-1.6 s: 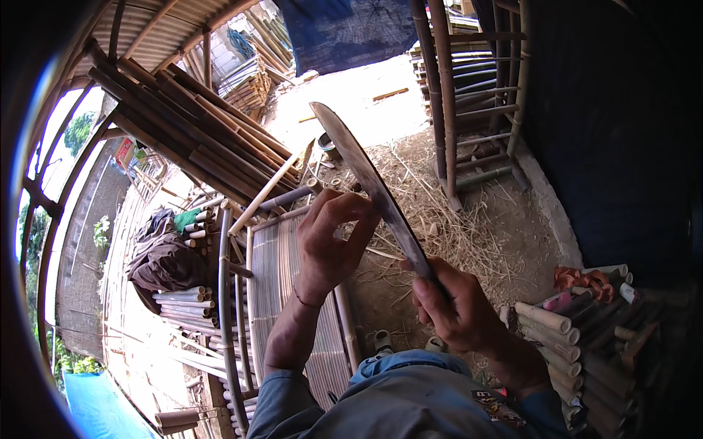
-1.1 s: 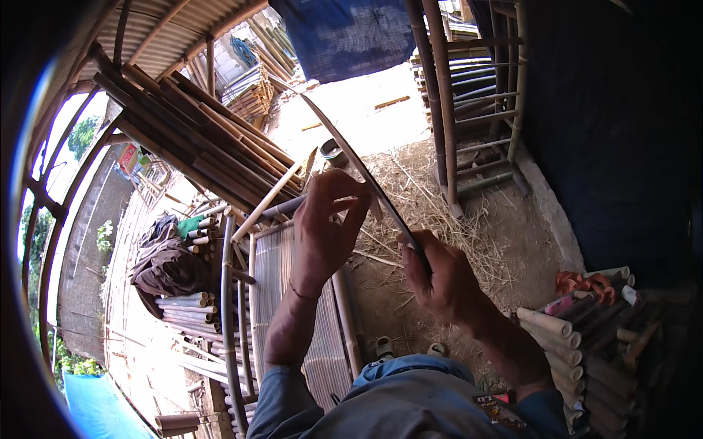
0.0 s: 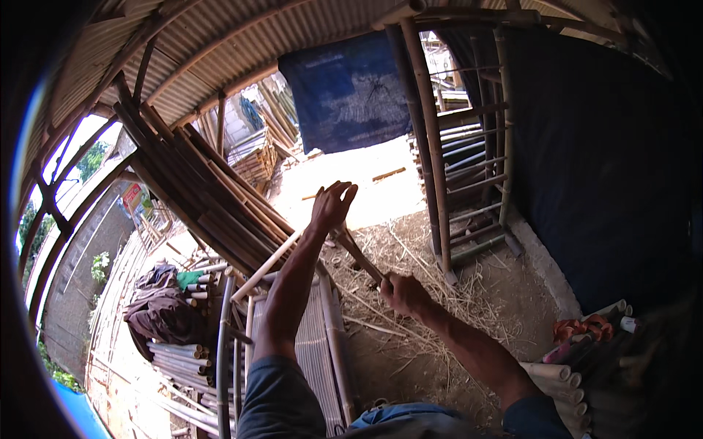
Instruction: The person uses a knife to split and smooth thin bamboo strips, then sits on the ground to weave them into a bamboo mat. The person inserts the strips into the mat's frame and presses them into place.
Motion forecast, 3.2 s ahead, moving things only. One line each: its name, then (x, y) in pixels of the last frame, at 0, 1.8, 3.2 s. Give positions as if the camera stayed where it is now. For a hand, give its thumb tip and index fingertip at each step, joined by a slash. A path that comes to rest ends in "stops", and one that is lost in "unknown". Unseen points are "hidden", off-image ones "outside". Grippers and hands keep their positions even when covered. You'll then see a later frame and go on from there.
machete knife with wooden handle: (364, 261) (331, 207) (360, 261)
long flat bamboo strip: (343, 234) (288, 164) hidden
left hand: (354, 187)/(349, 183) (263, 141)/(279, 150) unknown
right hand: (383, 281)/(388, 279) (341, 220)/(349, 222) (363, 270)/(370, 272)

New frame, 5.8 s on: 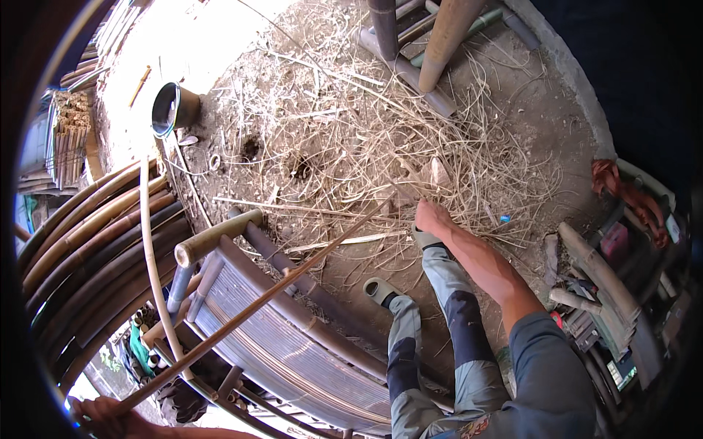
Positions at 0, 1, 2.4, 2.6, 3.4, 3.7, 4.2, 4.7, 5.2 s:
machete knife with wooden handle: (406, 195) (358, 331) (393, 203) (407, 200) (418, 194) (404, 268) (374, 294) (382, 299) (358, 328)
long flat bamboo strip: (269, 294) outside hidden hidden hidden outside outside (326, 431) (317, 423)
right hand: (416, 214)/(423, 209) (374, 353)/(388, 339) (405, 217)/(410, 211) (418, 214)/(425, 213) (424, 218)/(428, 204) (434, 306)/(434, 292) (407, 311)/(416, 310) (405, 327)/(415, 323) (395, 337)/(407, 330)

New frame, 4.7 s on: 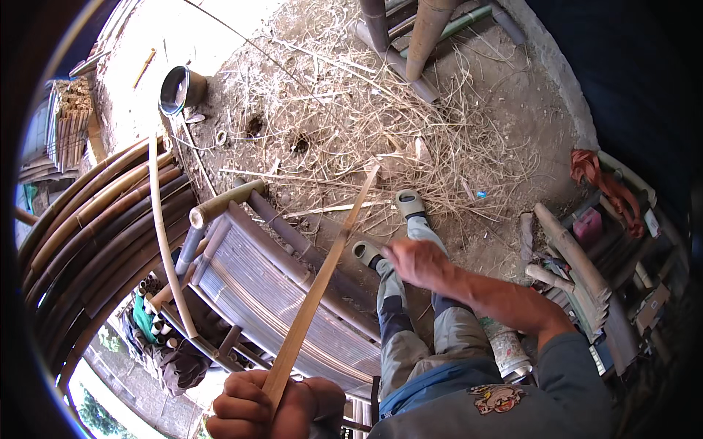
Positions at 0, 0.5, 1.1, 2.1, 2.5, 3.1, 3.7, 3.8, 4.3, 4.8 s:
machete knife with wooden handle: (362, 239) (343, 261) (380, 208) outside outside outside (231, 405) (161, 357) hidden (220, 431)
long flat bamboo strip: (319, 288) (313, 286) (281, 319) outside (281, 436) (280, 434) (279, 420) (290, 416) (298, 381) outside
left hand: outside outside (197, 436)/(226, 406) outside outside outside outside outside outside outside
right hand: (379, 262)/(387, 260) (371, 269)/(380, 265) (384, 224)/(394, 229) outside outside/(325, 435) outside/(302, 429) (255, 427)/(255, 387) (193, 386)/(209, 336) unknown

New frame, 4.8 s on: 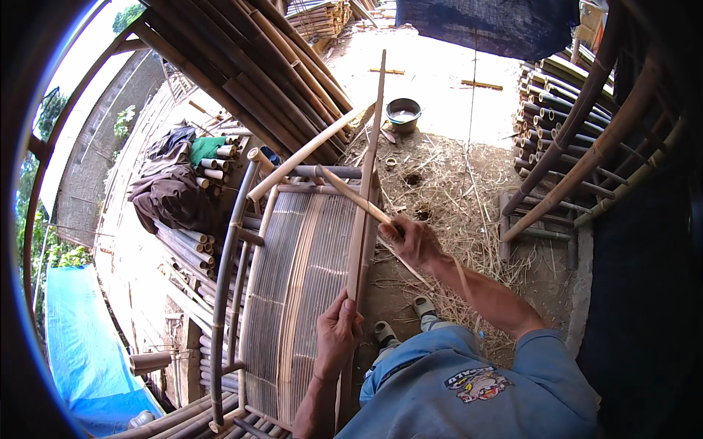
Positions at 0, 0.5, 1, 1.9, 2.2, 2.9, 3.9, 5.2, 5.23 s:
machete knife with wooden handle: (367, 205) (363, 265) (390, 188) (395, 183) (350, 261) (365, 256) (380, 259) (490, 287) (491, 286)
long flat bamboo strip: (358, 236) (368, 234) (382, 239) (355, 247) (352, 243) (363, 268) (361, 288) (484, 233) (485, 234)
left hand: (350, 297)/(355, 287) (346, 338)/(349, 323) (349, 359)/(352, 342) (330, 328)/(343, 315) (335, 294)/(351, 284) (346, 321)/(362, 324) (329, 326)/(331, 338) (472, 202)/(453, 220) (477, 203)/(459, 218)
right hand: (373, 251)/(392, 247) (382, 254)/(400, 244) (408, 212)/(420, 213) (413, 212)/(428, 211) (356, 283)/(380, 262) (370, 272)/(395, 268) (374, 267)/(379, 278) (485, 305)/(490, 290) (486, 304)/(492, 288)

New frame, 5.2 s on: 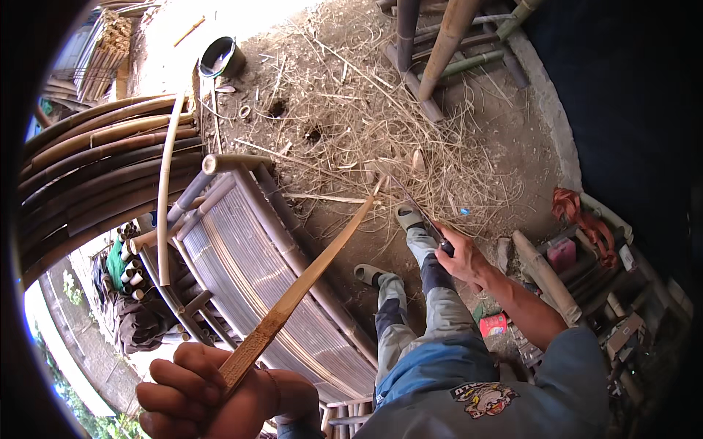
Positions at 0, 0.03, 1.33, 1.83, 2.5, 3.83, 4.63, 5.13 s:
machete knife with wooden handle: (426, 217) (427, 216) (360, 184) (366, 184) (434, 192) (280, 207) (235, 128) (335, 94)
long flat bamboo strip: (310, 277) (318, 262) (351, 200) (350, 193) (263, 309) (191, 281) (154, 215) (217, 157)
left hand: outside/(199, 422) outside/(203, 409) (253, 293)/(252, 286) (253, 289)/(250, 294) unknown
right hand: (432, 249)/(429, 220) (433, 248)/(430, 218) (377, 198)/(384, 199) (379, 197)/(385, 197) (424, 220)/(424, 217) (264, 210)/(268, 215) (218, 143)/(223, 148) (317, 112)/(325, 111)

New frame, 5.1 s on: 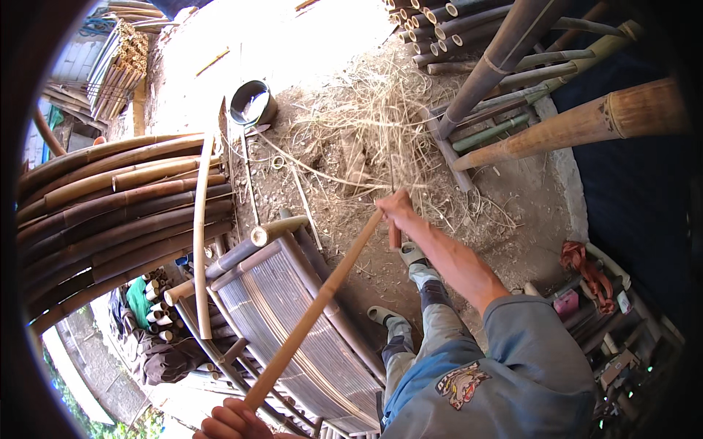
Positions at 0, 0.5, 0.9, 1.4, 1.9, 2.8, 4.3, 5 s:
machete knife with wooden handle: (394, 189) (382, 190) (284, 232) (359, 107) (399, 275) (311, 152) (222, 255) (301, 233)
long flat bamboo strip: (324, 296) (293, 303) (257, 315) (278, 201) (347, 328) (268, 231) (174, 407) (289, 262)
left hand: outside outside outside (141, 332)/(181, 336) unknown
right hand: (378, 207)/(384, 204) (364, 202)/(366, 206) (278, 249)/(284, 249) (347, 117)/(352, 121) (377, 280)/(388, 282) (295, 162)/(303, 165) (259, 294)/(264, 268) (316, 248)/(339, 224)

